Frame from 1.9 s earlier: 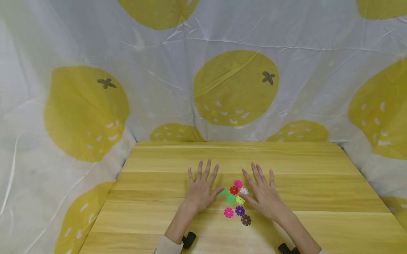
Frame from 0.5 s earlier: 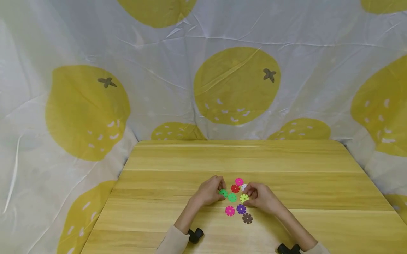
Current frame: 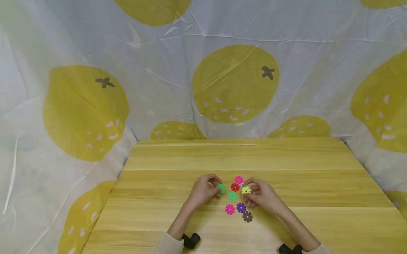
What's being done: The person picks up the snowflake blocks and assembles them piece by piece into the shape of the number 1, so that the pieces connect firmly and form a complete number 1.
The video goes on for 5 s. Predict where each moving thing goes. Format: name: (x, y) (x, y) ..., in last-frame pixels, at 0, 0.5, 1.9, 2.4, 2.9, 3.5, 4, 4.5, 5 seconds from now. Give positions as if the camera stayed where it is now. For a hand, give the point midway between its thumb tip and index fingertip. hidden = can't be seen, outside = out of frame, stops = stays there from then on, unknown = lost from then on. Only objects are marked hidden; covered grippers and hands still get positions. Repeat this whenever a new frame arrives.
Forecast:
green snowflake block: (221, 188) (226, 185) (230, 188) (230, 188) (228, 186) (225, 186) (220, 186) (215, 187) (214, 188)
yellow snowflake block: (246, 190) (243, 185) (237, 188) (236, 190) (233, 187) (233, 187) (228, 187) (222, 187) (222, 189)
left hand: (218, 189) (223, 185) (226, 186) (225, 186) (224, 185) (227, 187) (225, 189) (219, 190) (219, 190)
right hand: (239, 192) (237, 185) (234, 189) (231, 190) (232, 188) (230, 189) (232, 190) (239, 202) (237, 207)

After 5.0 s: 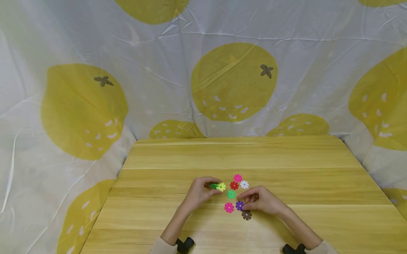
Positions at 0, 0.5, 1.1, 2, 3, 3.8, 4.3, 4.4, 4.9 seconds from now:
purple snowflake block: (240, 205) (240, 205) (244, 202) (241, 190) (237, 185) stops
right hand: (237, 205) (236, 206) (240, 202) (237, 192) (234, 186) stops

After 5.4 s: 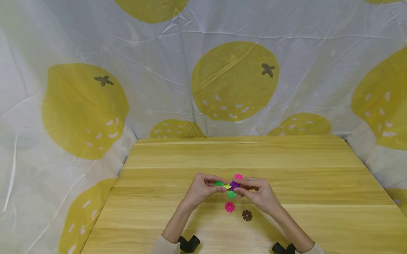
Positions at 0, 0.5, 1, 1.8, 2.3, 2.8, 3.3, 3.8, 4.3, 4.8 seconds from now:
green snowflake block: (219, 184) (220, 184) (219, 185) (219, 184) (217, 185) (213, 186) stops
yellow snowflake block: (227, 186) (229, 187) (228, 187) (226, 183) (224, 184) (219, 185) stops
purple snowflake block: (235, 186) (235, 186) (234, 187) (233, 184) (231, 185) (227, 186) (224, 186) (225, 187) stops
right hand: (231, 187) (231, 187) (232, 188) (231, 185) (233, 186) (243, 202) (242, 210) (243, 215) (242, 215) (243, 212)

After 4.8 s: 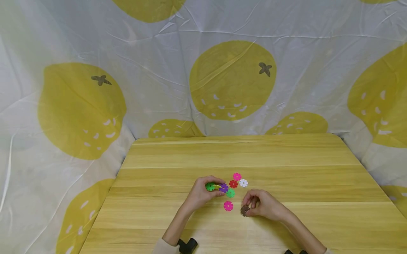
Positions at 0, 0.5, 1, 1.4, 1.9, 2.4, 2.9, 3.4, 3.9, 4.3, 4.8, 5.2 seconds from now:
brown snowflake block: (245, 210) (246, 197) (239, 187) (236, 186) (233, 186) (232, 186) (232, 186) (232, 185) (233, 186) (233, 187) (231, 188) (229, 189)
right hand: (241, 211) (242, 199) (236, 187) (233, 186) (231, 187) (230, 186) (230, 186) (229, 185) (231, 185) (230, 187) stops

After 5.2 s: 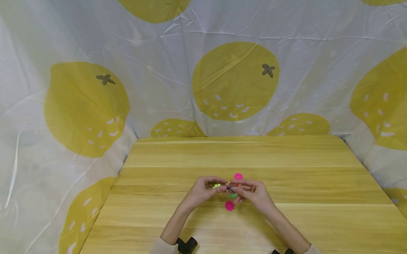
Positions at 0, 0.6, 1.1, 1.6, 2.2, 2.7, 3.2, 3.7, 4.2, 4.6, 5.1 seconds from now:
yellow snowflake block: (217, 186) (216, 188) (212, 187) (207, 187) (207, 188) (208, 190) (209, 189) (212, 189) stops
purple snowflake block: (226, 187) (225, 186) (220, 185) (214, 186) (214, 188) (215, 188) (216, 189) (219, 188) stops
brown snowflake block: (231, 189) (232, 188) (227, 186) (221, 186) (221, 188) (221, 189) (223, 190) (226, 189) stops
green snowflake block: (232, 195) (232, 195) (232, 195) (232, 195) (232, 193) (232, 197) (236, 192) (238, 189) (236, 187) stops
right hand: (229, 186) (228, 186) (230, 184) (230, 191) (228, 194) (229, 199) (233, 191) (234, 189) stops

